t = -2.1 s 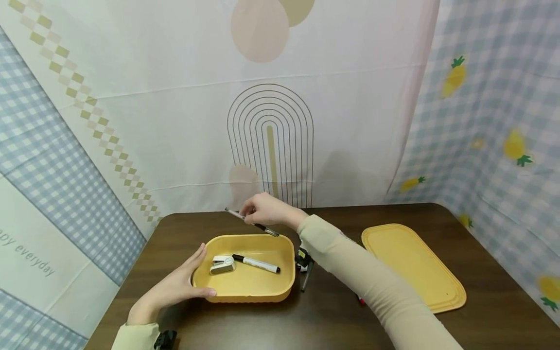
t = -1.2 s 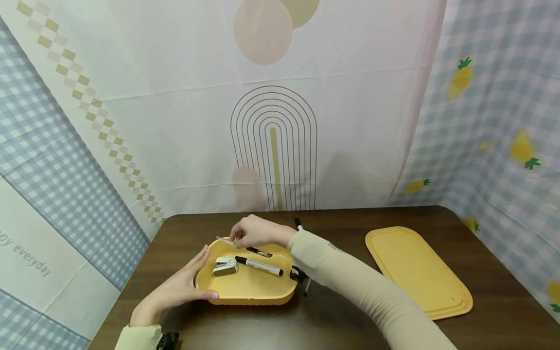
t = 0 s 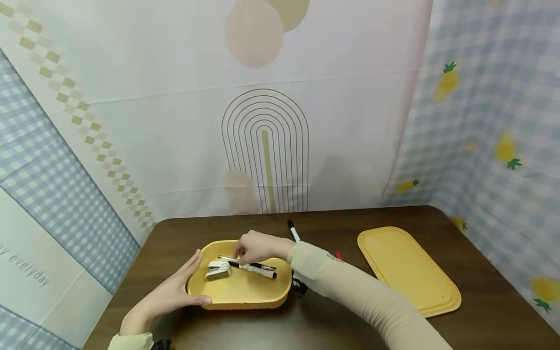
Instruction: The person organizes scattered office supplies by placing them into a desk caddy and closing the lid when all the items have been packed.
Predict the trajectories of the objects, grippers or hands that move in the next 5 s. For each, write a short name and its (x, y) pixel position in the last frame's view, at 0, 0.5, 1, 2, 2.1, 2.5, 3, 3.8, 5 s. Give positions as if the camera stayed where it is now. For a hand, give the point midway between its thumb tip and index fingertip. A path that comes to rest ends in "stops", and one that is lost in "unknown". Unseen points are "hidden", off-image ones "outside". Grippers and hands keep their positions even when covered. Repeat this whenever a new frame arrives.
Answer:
clear pen with black cap: (248, 263) (246, 266) (247, 272) (247, 286) stops
right hand: (238, 262) (239, 264) (240, 271) (268, 219) (272, 215) (288, 213) (298, 223) (301, 245) (300, 265)

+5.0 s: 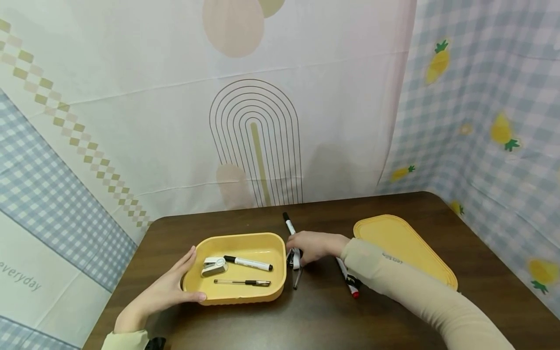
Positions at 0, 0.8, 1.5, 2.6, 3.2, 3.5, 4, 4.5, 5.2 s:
small white stapler: (294, 260) (297, 264) (301, 267) (307, 267) (308, 262) stops
clear pen with black cap: (300, 270) (300, 270) (306, 275) (312, 276) (314, 274) (319, 276) stops
right hand: (295, 258) (300, 266) (304, 270) (311, 270) (312, 262) (310, 259) (312, 263) stops

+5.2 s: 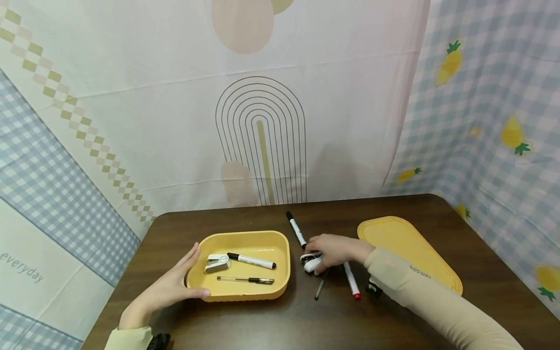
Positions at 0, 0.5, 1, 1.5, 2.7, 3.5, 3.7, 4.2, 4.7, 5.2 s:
small white stapler: (312, 262) (314, 247) (314, 225) (316, 195) (282, 186) (244, 204) (242, 207) (236, 229) (238, 242) (239, 257)
right hand: (312, 264) (313, 250) (314, 229) (315, 201) (282, 191) (243, 208) (240, 212) (235, 233) (237, 246) (240, 262)

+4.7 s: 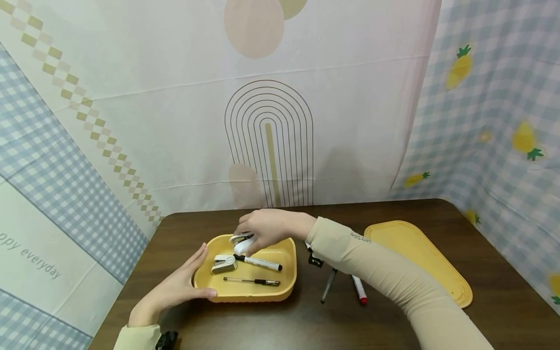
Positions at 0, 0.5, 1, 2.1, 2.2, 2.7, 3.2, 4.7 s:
small white stapler: (244, 243) (245, 258) (248, 269) (247, 277) (247, 277) (245, 278) stops
right hand: (243, 247) (245, 263) (250, 272) (250, 280) (249, 281) (246, 282) (245, 274) (282, 233)

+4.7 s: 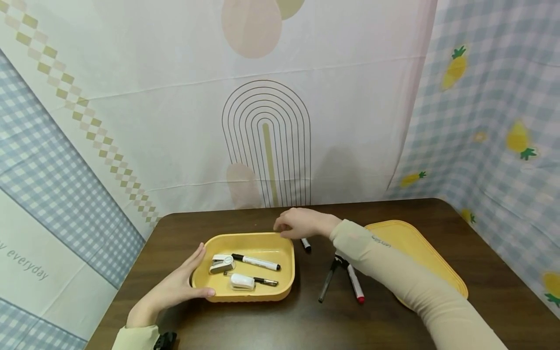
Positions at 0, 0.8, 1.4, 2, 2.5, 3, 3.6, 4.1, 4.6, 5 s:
clear pen with black cap: (330, 277) (330, 277) (330, 277) (330, 277) (328, 278) (324, 275) (315, 269) stops
right hand: (279, 233) (310, 214) (321, 225) (324, 249) (333, 263) (333, 264) stops

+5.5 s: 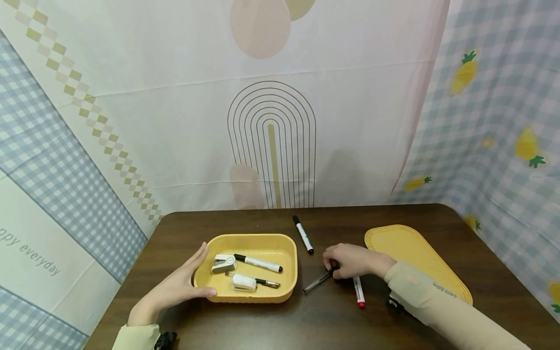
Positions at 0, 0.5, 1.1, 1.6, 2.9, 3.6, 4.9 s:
clear pen with black cap: (323, 278) (322, 268) (323, 243) (322, 223) (292, 190) (264, 194) (246, 234)
right hand: (334, 271) (335, 263) (335, 241) (335, 222) (306, 191) (280, 193) (262, 231)

